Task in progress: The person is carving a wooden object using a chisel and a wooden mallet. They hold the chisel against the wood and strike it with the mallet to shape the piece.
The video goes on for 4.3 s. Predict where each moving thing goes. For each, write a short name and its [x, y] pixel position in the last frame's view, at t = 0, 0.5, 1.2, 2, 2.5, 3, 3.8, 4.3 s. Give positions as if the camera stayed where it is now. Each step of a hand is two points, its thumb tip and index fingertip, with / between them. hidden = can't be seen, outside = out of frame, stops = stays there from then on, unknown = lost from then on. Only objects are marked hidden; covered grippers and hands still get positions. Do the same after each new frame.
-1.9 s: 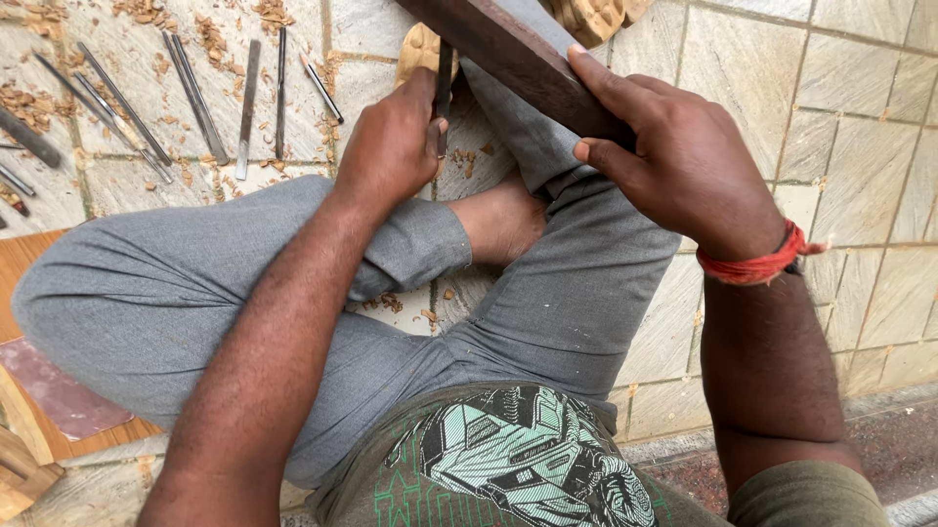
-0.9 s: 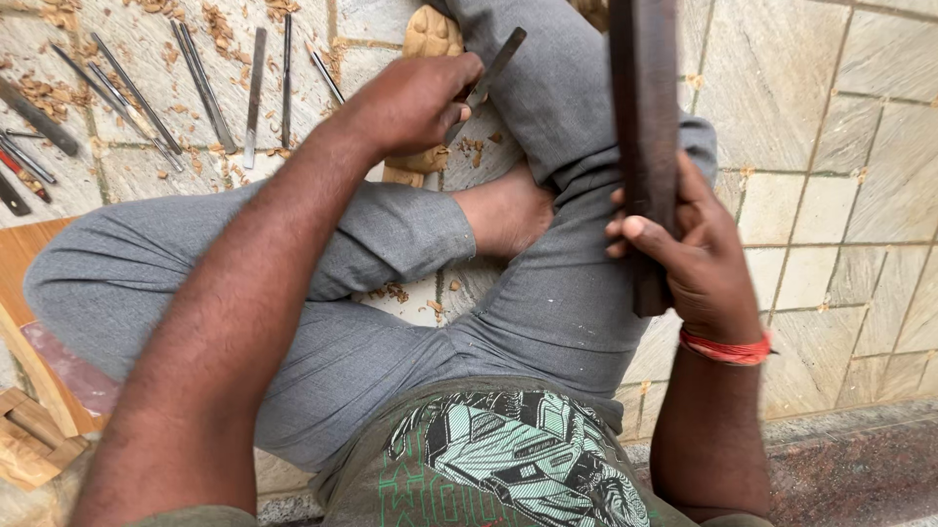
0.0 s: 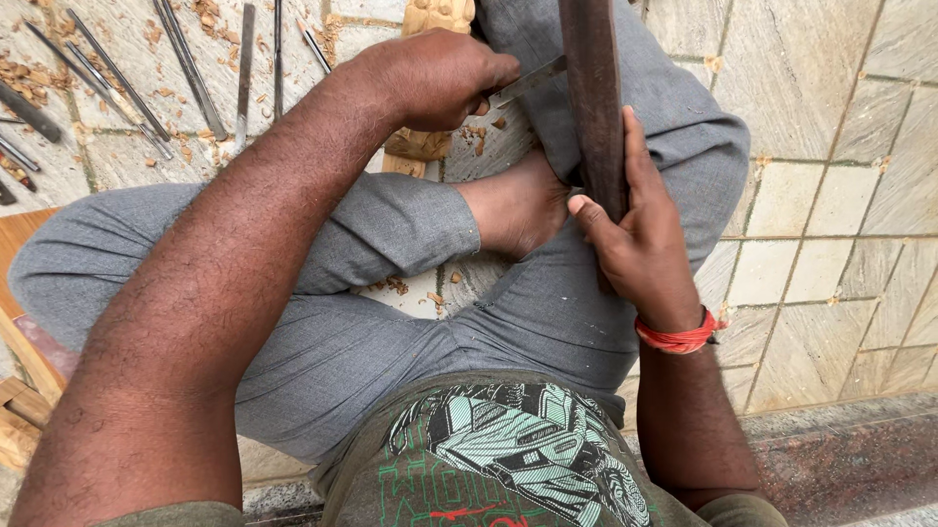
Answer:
left hand: [480, 102]/[496, 84] [475, 102]/[492, 86] [475, 110]/[488, 91] [476, 112]/[480, 98] [478, 111]/[473, 95] [471, 112]/[464, 94] [458, 120]/[449, 103] [441, 102]/[432, 81]
right hand: [591, 192]/[659, 102] [577, 195]/[645, 100] [592, 177]/[667, 85] [589, 176]/[655, 81] [594, 180]/[644, 78] [595, 175]/[645, 67] [586, 189]/[624, 85] [640, 190]/[693, 102]

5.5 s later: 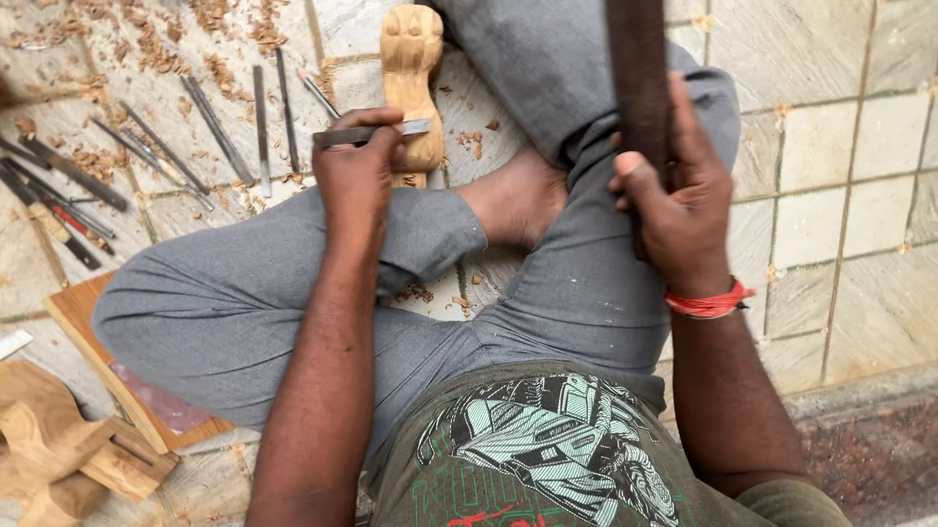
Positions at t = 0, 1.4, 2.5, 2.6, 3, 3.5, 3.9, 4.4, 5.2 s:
left hand: [396, 126]/[391, 113] [392, 182]/[415, 175] [401, 176]/[421, 170] [399, 177]/[418, 173] [402, 177]/[425, 171] [402, 178]/[422, 174] [402, 179]/[430, 170] [396, 180]/[424, 175] [394, 179]/[428, 169]
right hand: [625, 160]/[677, 84] [505, 289]/[485, 217] [510, 314]/[488, 232] [506, 318]/[486, 236] [518, 302]/[496, 222] [510, 297]/[491, 229] [512, 284]/[499, 215] [509, 304]/[487, 225] [508, 294]/[497, 217]

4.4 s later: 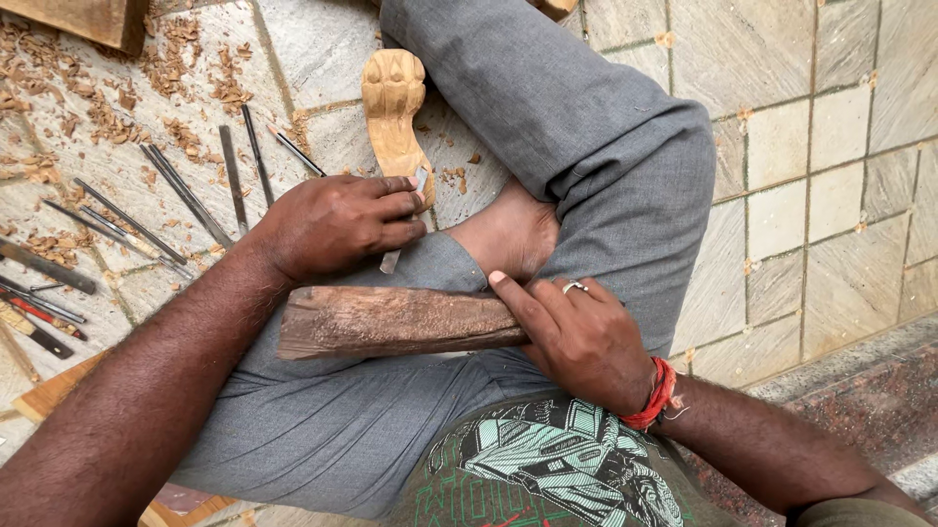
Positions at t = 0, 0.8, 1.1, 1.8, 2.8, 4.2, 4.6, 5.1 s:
left hand: [394, 229]/[422, 221] [390, 227]/[423, 214] [396, 232]/[423, 213] [388, 234]/[414, 222] [395, 230]/[425, 217] [307, 122]/[306, 112] [361, 136]/[357, 126] [355, 131]/[344, 124]
right hand: [523, 341]/[498, 271] [521, 331]/[504, 261] [526, 331]/[513, 262] [526, 340]/[508, 275] [534, 319]/[523, 271] [668, 220]/[669, 207] [664, 213]/[668, 200] [610, 231]/[614, 186]

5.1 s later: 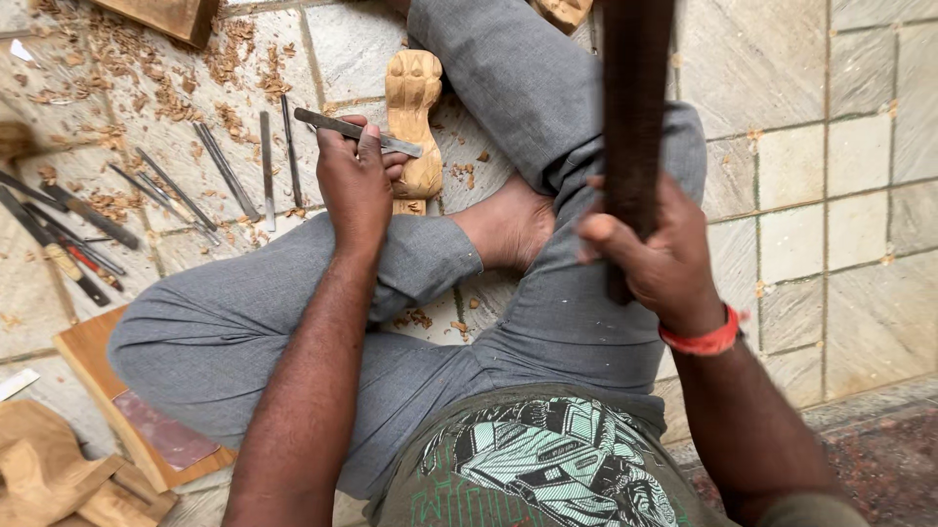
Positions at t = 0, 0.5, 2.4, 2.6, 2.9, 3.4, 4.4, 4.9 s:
left hand: [370, 126]/[361, 121] [380, 125]/[362, 112] [395, 127]/[379, 106] [398, 131]/[382, 111] [406, 132]/[393, 113] [420, 114]/[407, 95] [459, 145]/[459, 132] [451, 148]/[466, 138]
right hand: [587, 221]/[597, 182] [356, 107]/[298, 15] [425, 94]/[383, 34] [425, 99]/[390, 36] [449, 112]/[418, 21] [620, 247]/[628, 188] [541, 187]/[590, 99] [539, 204]/[576, 109]

